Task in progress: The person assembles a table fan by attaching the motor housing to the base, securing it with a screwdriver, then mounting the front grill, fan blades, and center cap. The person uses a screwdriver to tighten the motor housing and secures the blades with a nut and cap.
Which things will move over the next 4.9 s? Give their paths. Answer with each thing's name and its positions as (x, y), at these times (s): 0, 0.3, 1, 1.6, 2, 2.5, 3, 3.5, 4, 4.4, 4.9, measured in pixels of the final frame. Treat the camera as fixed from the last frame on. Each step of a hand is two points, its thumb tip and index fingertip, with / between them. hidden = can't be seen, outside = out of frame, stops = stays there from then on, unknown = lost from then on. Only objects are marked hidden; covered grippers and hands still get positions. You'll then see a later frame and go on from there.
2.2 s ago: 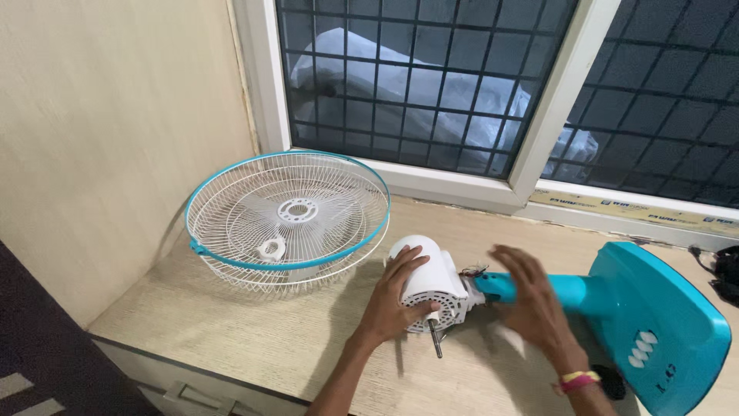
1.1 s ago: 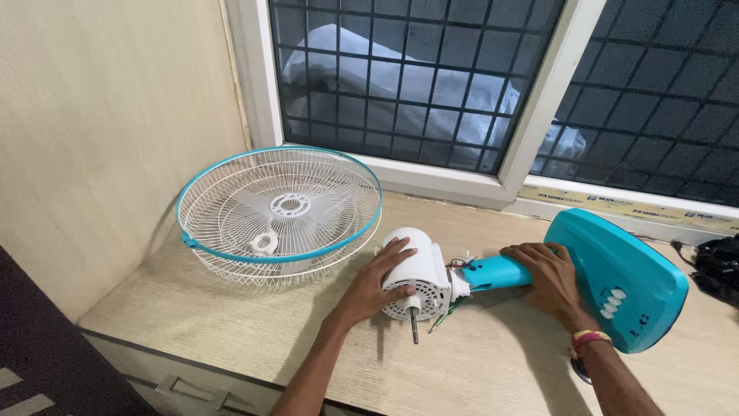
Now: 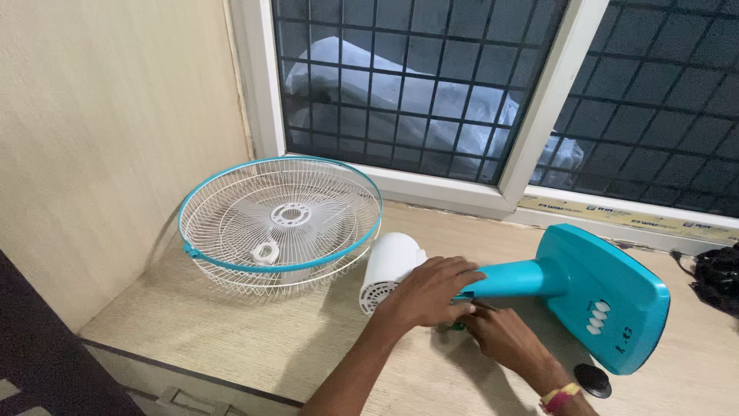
green screwdriver: (457, 326) (463, 303) (478, 242) (458, 240) (456, 236) (459, 239) (461, 237) (457, 241) stops
left hand: (466, 313)/(477, 281) (441, 289)/(438, 271) (441, 274)/(445, 267) (447, 310)/(441, 279) (446, 291)/(446, 268) (444, 290)/(446, 274) (443, 290)/(444, 280) (445, 288)/(444, 277) (445, 287)/(444, 277) (444, 289)/(444, 272) (449, 291)/(445, 269)
right hand: (473, 334)/(463, 323) (507, 291)/(496, 285) (485, 232)/(478, 210) (461, 238)/(450, 208) (461, 235)/(448, 208) (458, 232)/(459, 222) (462, 229)/(458, 226) (463, 201)/(474, 223) (461, 194)/(473, 219) (462, 195)/(471, 219) (456, 196)/(459, 220)

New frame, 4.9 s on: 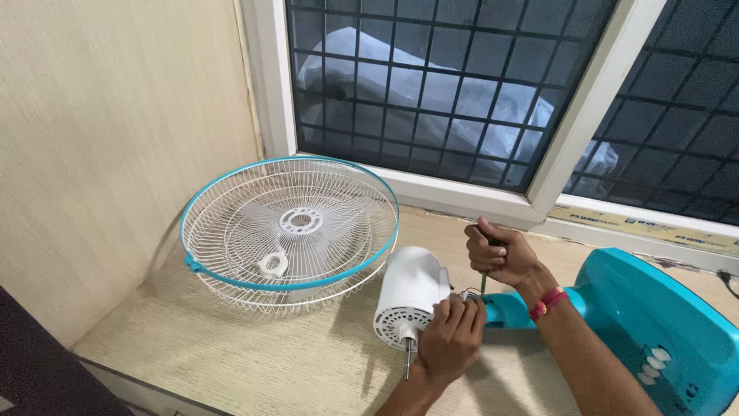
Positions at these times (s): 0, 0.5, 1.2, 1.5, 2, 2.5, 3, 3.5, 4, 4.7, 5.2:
green screwdriver: (485, 272) (486, 276) (490, 282) (495, 304) (505, 343) (515, 384) stops
bolt with white wing knob: hidden hidden hidden hidden hidden hidden hidden (483, 254) (503, 291) (498, 294) (491, 288)
left hand: (474, 325)/(471, 300) (470, 326)/(467, 302) (469, 327)/(468, 303) (473, 336)/(468, 305) (466, 327)/(472, 296) (476, 326)/(475, 298) (475, 327)/(472, 302) (477, 339)/(475, 302) (466, 332)/(473, 303) (466, 332)/(473, 302) (468, 328)/(492, 294)
right hand: (485, 215)/(488, 244) (494, 219)/(508, 251) (504, 230)/(510, 257) (520, 238)/(495, 267) (507, 280)/(519, 303) (493, 359)/(489, 344) (443, 276)/(431, 258) (475, 256)/(475, 249) (488, 289)/(491, 275) (504, 301)/(498, 281) (501, 306)/(501, 291)

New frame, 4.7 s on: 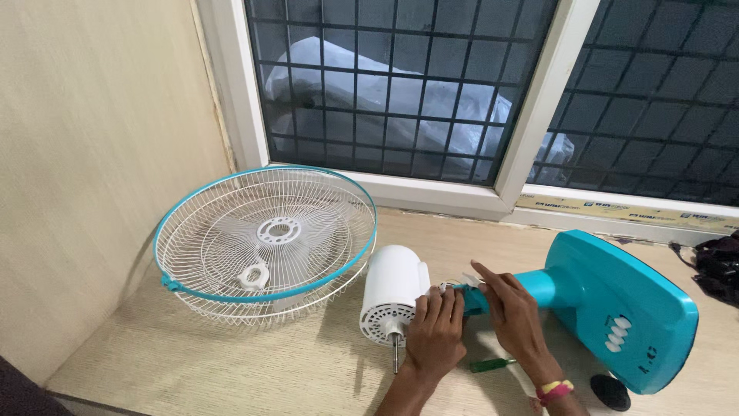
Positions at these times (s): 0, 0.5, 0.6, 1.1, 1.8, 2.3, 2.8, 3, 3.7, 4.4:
left hand: (448, 322)/(452, 292) (450, 317)/(468, 283) (449, 316)/(472, 283) (454, 328)/(464, 281) (458, 342)/(465, 282) (462, 337)/(468, 282) (460, 333)/(463, 282) (462, 337)/(465, 282) (456, 331)/(458, 282) (452, 326)/(464, 281)
right hand: (481, 288)/(473, 269) (478, 293)/(476, 279) (478, 297)/(477, 270) (468, 295)/(485, 274) (482, 289)/(480, 269) (481, 290)/(462, 252) (460, 283)/(472, 274) (477, 302)/(463, 264) (462, 289)/(456, 275) (473, 292)/(485, 289)

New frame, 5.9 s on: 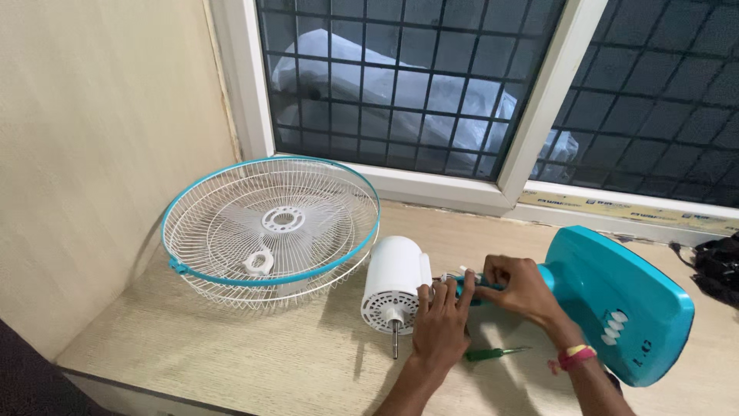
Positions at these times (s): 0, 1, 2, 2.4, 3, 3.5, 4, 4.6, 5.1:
left hand: (456, 327)/(468, 275) (453, 320)/(458, 271) (456, 313)/(458, 271) (461, 322)/(459, 278) (459, 313)/(458, 280) (461, 314)/(458, 280) (462, 314)/(459, 273) (458, 312)/(464, 275) (455, 324)/(462, 284)
right hand: (478, 293)/(494, 285) (468, 279)/(470, 263) (479, 288)/(463, 261) (476, 291)/(464, 271) (484, 274)/(477, 260) (487, 284)/(465, 263) (472, 278)/(482, 267) (500, 237)/(498, 261) (485, 285)/(460, 260)

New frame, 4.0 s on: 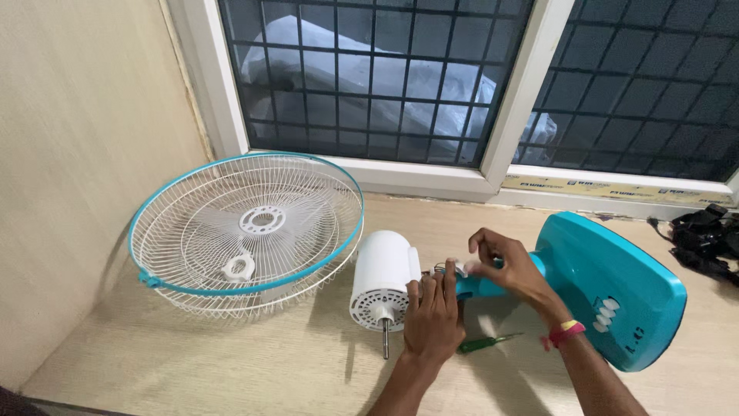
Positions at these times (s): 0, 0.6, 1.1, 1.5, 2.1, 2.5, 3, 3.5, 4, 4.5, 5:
teal table fan body with white motor: (503, 277) (505, 276) (504, 277) (504, 277) (508, 277) (509, 278) (509, 279) (508, 279) (510, 282) (513, 289) (521, 277)
left hand: (452, 305)/(447, 265) (448, 304)/(453, 266) (446, 316)/(451, 275) (448, 305)/(448, 269) (447, 307)/(449, 271) (445, 307)/(451, 266) (447, 314)/(452, 270) (446, 312)/(449, 274) (457, 340)/(465, 298) (399, 347)/(391, 284) (434, 294)/(416, 256)
right hand: (460, 269)/(470, 256) (486, 225)/(486, 249) (474, 275)/(447, 251) (464, 285)/(456, 246) (471, 273)/(450, 254) (462, 278)/(468, 261) (473, 284)/(448, 262) (473, 275)/(456, 257) (465, 295)/(461, 255) (472, 308)/(471, 274) (476, 316)/(472, 263)

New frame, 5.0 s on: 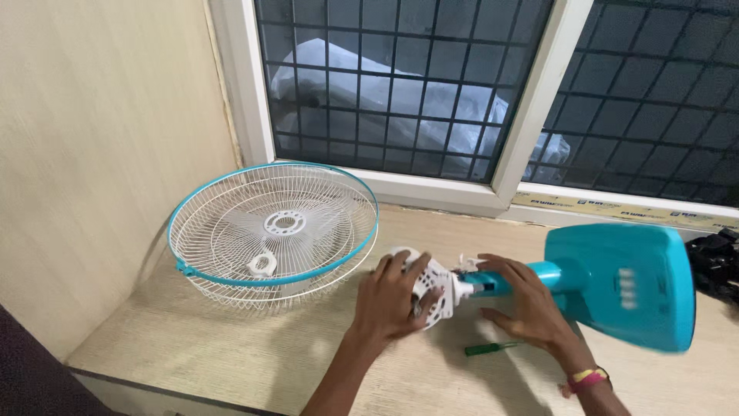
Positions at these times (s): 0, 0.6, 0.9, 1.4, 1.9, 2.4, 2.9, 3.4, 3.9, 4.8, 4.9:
wire fan grill with teal rim: (283, 224) (283, 224) (283, 224) (283, 224) (283, 224) (283, 224) (283, 224) (283, 224) (284, 227) (334, 164) (355, 168)
white plastic ring nut: (262, 263) (262, 263) (262, 263) (262, 263) (262, 263) (262, 263) (262, 263) (262, 263) (262, 263) (304, 221) (320, 225)
left hand: (441, 291)/(426, 256) (439, 295)/(396, 235) (434, 310)/(382, 231) (430, 297)/(391, 240) (432, 298)/(394, 240) (427, 297)/(392, 243) (428, 299)/(393, 245) (365, 286)/(353, 267) (313, 287)/(314, 281) (366, 261)/(370, 262) (380, 272)/(387, 273)
right hand: (480, 316)/(477, 266) (477, 298)/(463, 255) (483, 294)/(453, 252) (485, 301)/(460, 253) (489, 301)/(456, 259) (484, 302)/(468, 250) (483, 298)/(461, 256) (490, 294)/(467, 239) (467, 244)/(464, 214) (483, 199)/(482, 189) (488, 189)/(489, 181)

